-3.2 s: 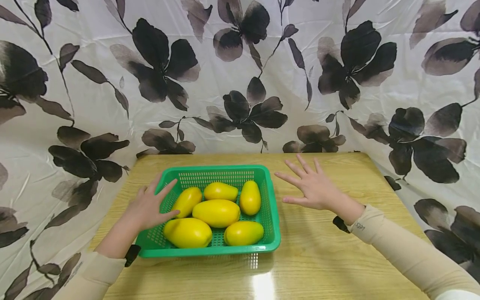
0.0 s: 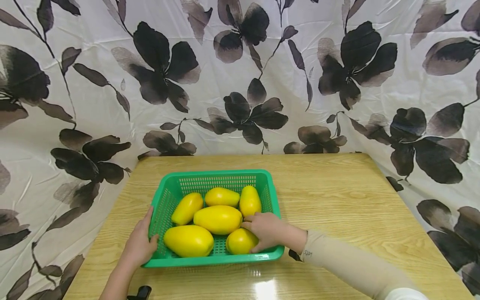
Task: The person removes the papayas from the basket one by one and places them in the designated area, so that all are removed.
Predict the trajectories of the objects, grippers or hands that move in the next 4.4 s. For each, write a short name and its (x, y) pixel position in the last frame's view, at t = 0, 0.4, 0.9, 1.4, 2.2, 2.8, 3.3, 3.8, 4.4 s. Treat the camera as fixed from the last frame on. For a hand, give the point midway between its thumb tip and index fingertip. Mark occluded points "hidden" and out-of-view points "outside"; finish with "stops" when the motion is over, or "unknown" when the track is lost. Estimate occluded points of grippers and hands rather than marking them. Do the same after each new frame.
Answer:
yellow papaya with green tip: (245, 242) (244, 244) (243, 243) (243, 243) (245, 230) (253, 221) (263, 211) (276, 204) (299, 193)
right hand: (239, 236) (239, 241) (233, 244) (233, 243) (236, 229) (242, 220) (253, 209) (266, 203) (289, 191)

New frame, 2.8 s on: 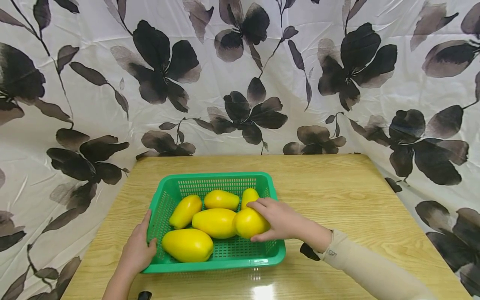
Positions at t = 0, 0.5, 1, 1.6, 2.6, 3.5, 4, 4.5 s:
yellow papaya with green tip: (253, 223) (264, 212) (278, 204) (300, 193) (302, 198) (300, 205) (299, 207) (299, 210)
right hand: (243, 221) (254, 210) (267, 203) (289, 192) (292, 197) (290, 202) (289, 205) (288, 207)

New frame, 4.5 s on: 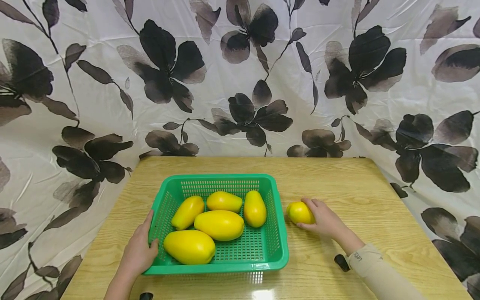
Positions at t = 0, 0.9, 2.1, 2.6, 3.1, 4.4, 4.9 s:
right hand: (292, 210) (291, 212) (283, 196) (267, 195) (252, 202) (238, 213) (236, 213)

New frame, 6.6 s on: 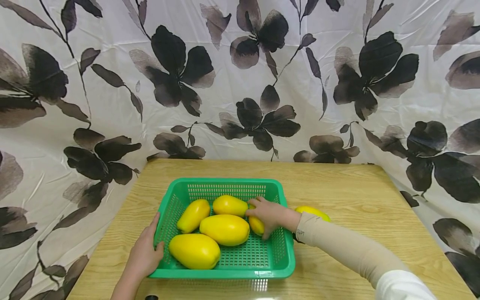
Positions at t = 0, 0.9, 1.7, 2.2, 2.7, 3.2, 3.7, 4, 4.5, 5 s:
small yellow papaya: (258, 217) (258, 210) (264, 206) (277, 205) (289, 205) (301, 205) (317, 204) (324, 206) (333, 208) (340, 212)
right hand: (247, 226) (246, 216) (252, 214) (264, 212) (275, 213) (286, 212) (301, 211) (308, 211) (317, 214) (324, 216)

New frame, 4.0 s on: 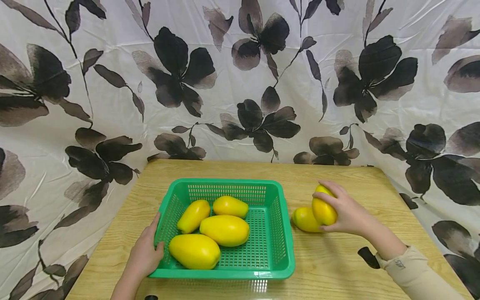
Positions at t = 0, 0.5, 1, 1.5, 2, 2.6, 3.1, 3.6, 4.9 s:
small yellow papaya: (325, 206) (334, 208) (340, 212) (343, 217) (341, 223) stops
right hand: (308, 211) (317, 214) (324, 217) (327, 220) (325, 226) (323, 229) (322, 229) (322, 229) (301, 204)

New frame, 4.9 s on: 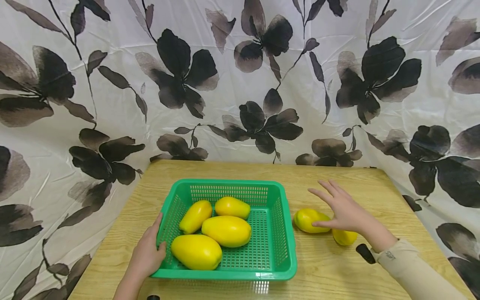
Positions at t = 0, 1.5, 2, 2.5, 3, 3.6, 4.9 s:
right hand: (303, 206) (237, 207) (219, 218) (213, 227) (212, 235) (211, 241) (218, 231)

